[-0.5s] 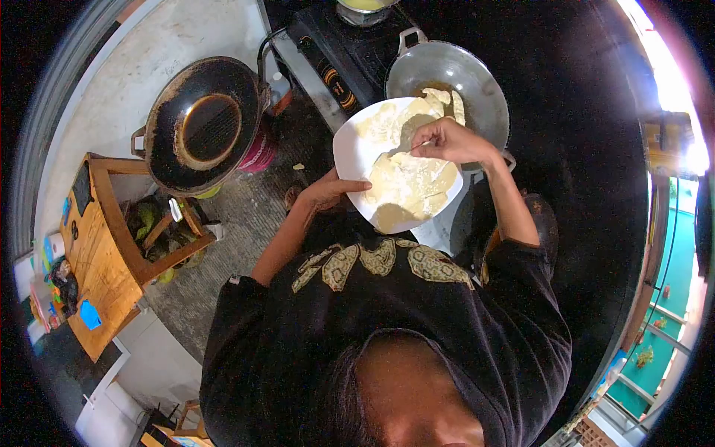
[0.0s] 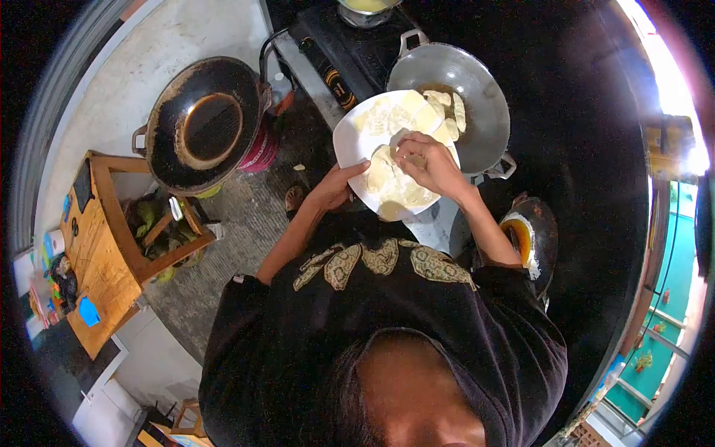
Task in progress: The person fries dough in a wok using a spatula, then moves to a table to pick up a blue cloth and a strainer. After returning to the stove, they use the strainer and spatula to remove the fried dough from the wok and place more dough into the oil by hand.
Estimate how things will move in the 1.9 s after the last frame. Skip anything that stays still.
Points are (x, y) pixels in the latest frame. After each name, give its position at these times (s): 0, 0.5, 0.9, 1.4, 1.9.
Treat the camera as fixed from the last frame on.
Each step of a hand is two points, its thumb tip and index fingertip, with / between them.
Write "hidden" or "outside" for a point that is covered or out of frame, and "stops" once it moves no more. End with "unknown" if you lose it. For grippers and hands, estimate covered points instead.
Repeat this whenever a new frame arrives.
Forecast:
white square plate: (393, 153) (394, 146) (395, 146) (389, 147) (334, 147)
pale dough piece: (385, 167) (388, 162) (390, 162) (402, 167) (469, 115)
left hand: (367, 165)/(368, 159) (367, 158)/(367, 151) (366, 158)/(369, 151) (362, 159)/(363, 152) (305, 167)/(310, 162)
right hand: (400, 160)/(401, 154) (407, 152)/(391, 133) (409, 159)/(392, 145) (418, 171)/(406, 146) (476, 110)/(470, 94)

